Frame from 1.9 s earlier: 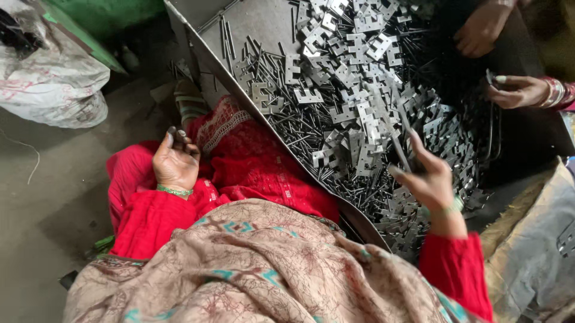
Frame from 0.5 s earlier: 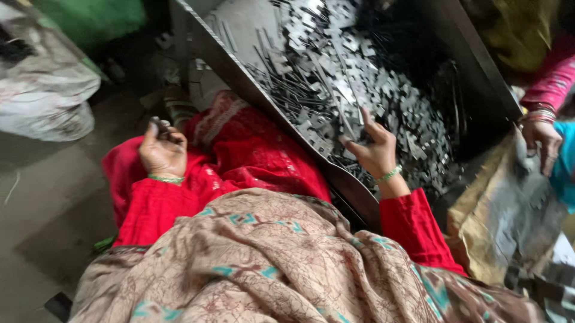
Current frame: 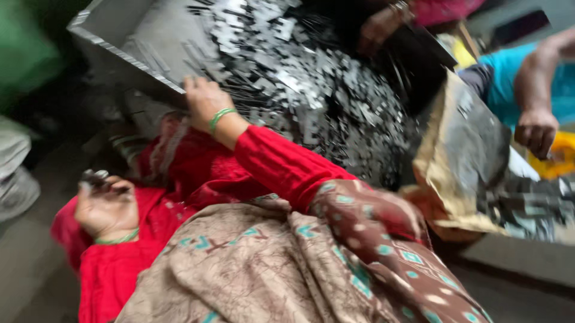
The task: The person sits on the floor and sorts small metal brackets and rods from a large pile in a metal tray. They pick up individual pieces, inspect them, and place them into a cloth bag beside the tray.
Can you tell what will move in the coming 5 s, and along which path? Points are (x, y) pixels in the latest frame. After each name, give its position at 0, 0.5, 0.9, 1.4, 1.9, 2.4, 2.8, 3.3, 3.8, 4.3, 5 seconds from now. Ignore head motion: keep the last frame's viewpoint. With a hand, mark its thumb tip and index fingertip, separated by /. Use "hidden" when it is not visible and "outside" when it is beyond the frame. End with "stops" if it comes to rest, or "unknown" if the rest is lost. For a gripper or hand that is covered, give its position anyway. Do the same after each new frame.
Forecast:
long bent metal rods: (236, 109) (193, 110) (158, 111) stops
notched metal hinge plate: hidden hidden hidden hidden hidden (343, 152) (351, 146) (370, 132) (384, 131) (465, 151) (482, 162)
notched metal hinge plate: hidden hidden hidden hidden hidden (275, 100) (285, 113) (294, 124) (368, 131) (416, 144) (482, 162)
left hand: (78, 184)/(85, 178) (88, 150)/(87, 146) (265, 144)/(270, 135) (296, 155)/(299, 130) (293, 158)/(301, 147) (251, 112)/(259, 100) (287, 142)/(280, 133) (291, 130)/(294, 123) (332, 161)/(330, 139) (301, 160)/(301, 153) (269, 110)/(273, 81)
right hand: (183, 120)/(185, 79) (354, 144)/(361, 128) (358, 134)/(366, 124) (358, 146)/(359, 145) (329, 168)/(326, 161) (332, 161)/(330, 155) (349, 147)/(346, 144) (344, 140)/(340, 128) (368, 143)/(368, 129) (459, 155)/(464, 144) (346, 142)/(345, 136)

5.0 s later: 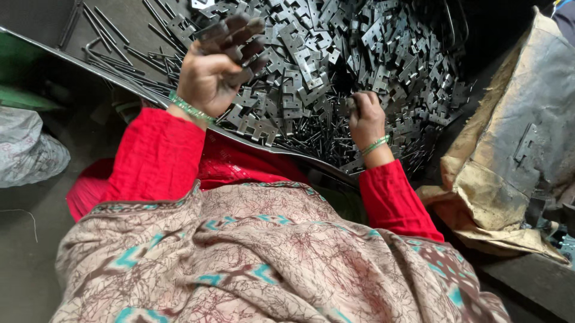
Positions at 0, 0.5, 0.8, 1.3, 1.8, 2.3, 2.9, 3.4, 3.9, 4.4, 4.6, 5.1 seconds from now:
notched metal hinge plate: (218, 38) (261, 52) (272, 101) (487, 108) (497, 131) (504, 149) hidden hidden hidden hidden hidden hidden
notched metal hinge plate: (353, 103) (362, 104) (314, 97) (487, 108) (497, 131) (504, 149) hidden hidden hidden hidden hidden hidden
notched metal hinge plate: hidden hidden hidden hidden (271, 126) (210, 50) (256, 65) (252, 82) (313, 115) (513, 138) (510, 144) (510, 144)
notched metal hinge plate: hidden hidden hidden hidden hidden hidden hidden (370, 106) (315, 115) (513, 138) (510, 144) (510, 144)
notched metal hinge plate: hidden hidden hidden hidden hidden hidden hidden hidden hidden hidden (283, 122) (226, 68)
left hand: (238, 71)/(242, 29) (271, 52)/(271, 52) (282, 94)/(291, 91) (259, 134)/(245, 99) (273, 137)/(270, 122) (222, 71)/(219, 38) (254, 77)/(246, 66) (266, 87)/(264, 81) (321, 133)/(313, 110) (255, 118)/(246, 109) (283, 120)/(281, 115) (235, 85)/(226, 56)
right hand: (353, 105)/(352, 97) (368, 99)/(373, 87) (319, 108)/(327, 76) (489, 117)/(494, 104) (499, 128)/(509, 119) (355, 120)/(376, 105) (361, 116)/(379, 99) (368, 111)/(371, 89) (328, 125)/(328, 101) (513, 154)/(528, 132) (418, 121)/(420, 110) (362, 138)/(363, 127)

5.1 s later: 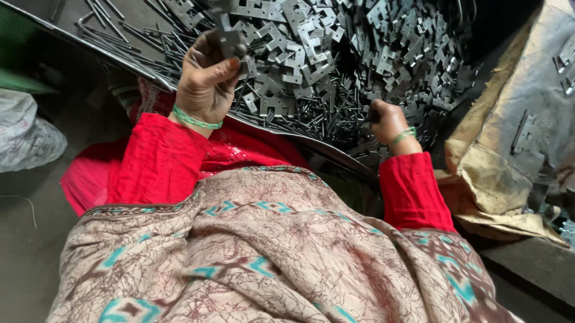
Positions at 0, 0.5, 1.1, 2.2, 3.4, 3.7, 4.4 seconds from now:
notched metal hinge plate: (230, 40) (258, 72) (273, 94) (527, 138) stops
notched metal hinge plate: hidden (365, 106) (313, 83) (527, 139) stops
notched metal hinge plate: hidden hidden hidden (279, 55) (261, 81) (269, 71) (297, 85)
notched metal hinge plate: hidden hidden hidden hidden (363, 97) (358, 103) (301, 92)
left hand: (239, 58)/(230, 27) (251, 84)/(242, 73) (274, 80)/(284, 76) (263, 33)/(268, 32) (246, 80)/(250, 79) (254, 82)/(262, 70) (303, 88)/(324, 97)
right hand: (369, 121)/(371, 110) (374, 108)/(386, 102) (318, 99)/(323, 66) (486, 109)/(493, 94) (372, 92)/(374, 85) (368, 109)/(367, 98) (304, 122)/(305, 91)

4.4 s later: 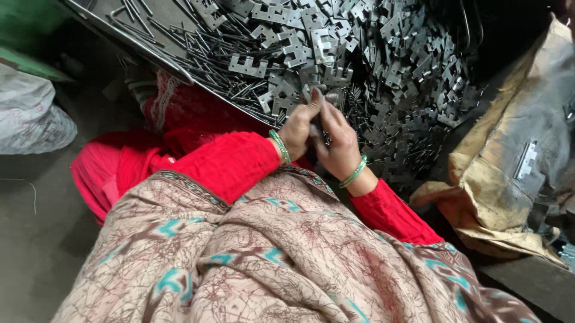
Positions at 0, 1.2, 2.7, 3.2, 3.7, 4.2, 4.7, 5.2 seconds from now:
notched metal hinge plate: (319, 99) (537, 165) stops
notched metal hinge plate: hidden (300, 77) (263, 74) (305, 104) (475, 96) hidden hidden hidden
notched metal hinge plate: hidden hidden (356, 100) (307, 107) (463, 96) (534, 179) stops
notched metal hinge plate: hidden hidden hidden hidden hidden (345, 69) (234, 15) (241, 32)
left hand: (317, 98)/(337, 107) (295, 77)/(301, 83) (281, 73)/(281, 69) (300, 72)/(323, 95) (312, 102)/(312, 99) (329, 85)/(324, 83) outside/(250, 7) (255, 74)/(255, 74)
right hand: (317, 129)/(320, 100) (385, 90)/(402, 66) (350, 112)/(356, 106) (315, 125)/(309, 98) (471, 110)/(486, 94) (490, 121)/(502, 107) (378, 80)/(378, 76) (372, 79)/(391, 73)

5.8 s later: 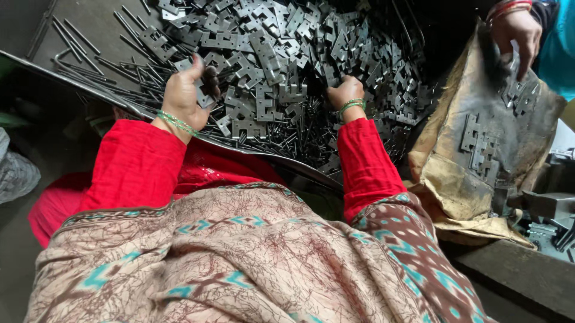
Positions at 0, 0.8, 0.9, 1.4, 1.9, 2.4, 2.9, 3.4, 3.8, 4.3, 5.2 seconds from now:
notched metal hinge plate: (196, 79) (308, 119) (371, 117) (512, 147) (510, 158) (510, 158) (510, 158) (510, 158) hidden hidden hidden
notched metal hinge plate: (332, 79) (314, 120) (371, 117) (512, 147) (510, 158) (510, 158) (510, 158) (510, 158) hidden hidden hidden
notched metal hinge plate: hidden hidden hidden hidden (250, 114) (227, 100) (203, 87) (226, 111) (174, 69) (160, 54) (178, 61)
notched metal hinge plate: hidden hidden hidden hidden hidden (333, 83) (348, 112) (302, 106) (286, 100) outside outside
left hand: (202, 59)/(207, 65) (300, 125)/(304, 113) (305, 131)/(301, 106) (267, 130)/(277, 88) (247, 111)/(266, 93) (213, 115)/(207, 103) (222, 100)/(212, 92) (242, 96)/(245, 93) (171, 78)/(180, 68) (159, 62)/(167, 52) (187, 84)/(190, 59)
right hand: (331, 88)/(343, 79) (304, 130)/(306, 102) (356, 122)/(359, 102) (506, 151)/(507, 147) (320, 92)/(332, 82) (335, 88)/(338, 81) (353, 119)/(354, 98) (312, 115)/(308, 101) (286, 98)/(285, 88) outside outside

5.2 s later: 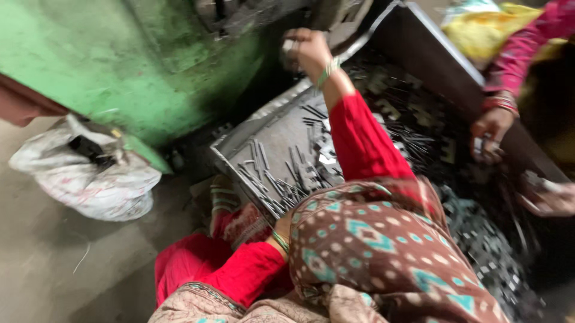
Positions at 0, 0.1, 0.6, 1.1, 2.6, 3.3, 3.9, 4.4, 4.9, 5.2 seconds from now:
notched metal hinge plate: (321, 213) (322, 214) (326, 218) (306, 215) outside outside outside outside hidden hidden
notched metal hinge plate: hidden hidden hidden (437, 246) outside outside outside outside hidden hidden
notched metal hinge plate: hidden hidden hidden hidden hidden (352, 242) (318, 231) (326, 237) (335, 243) (340, 246)
notched metal hinge plate: hidden hidden hidden hidden hidden hidden hidden hidden (436, 260) (450, 288)
left hand: (312, 221)/(322, 206) (317, 224)/(327, 209) (315, 214)/(327, 207) (315, 205)/(318, 201) (350, 267)/(348, 247) (356, 249)/(359, 245) (327, 207)/(335, 206) (319, 242)/(316, 230) (326, 237)/(327, 235) (352, 259)/(350, 253)
right hand: (287, 50)/(283, 36) (299, 87)/(295, 79) (454, 305)/(460, 289) (431, 262)/(436, 246) outside/(469, 302) outside (415, 271)/(421, 260) (428, 252)/(444, 245) (435, 266)/(441, 261) (448, 290)/(449, 283)

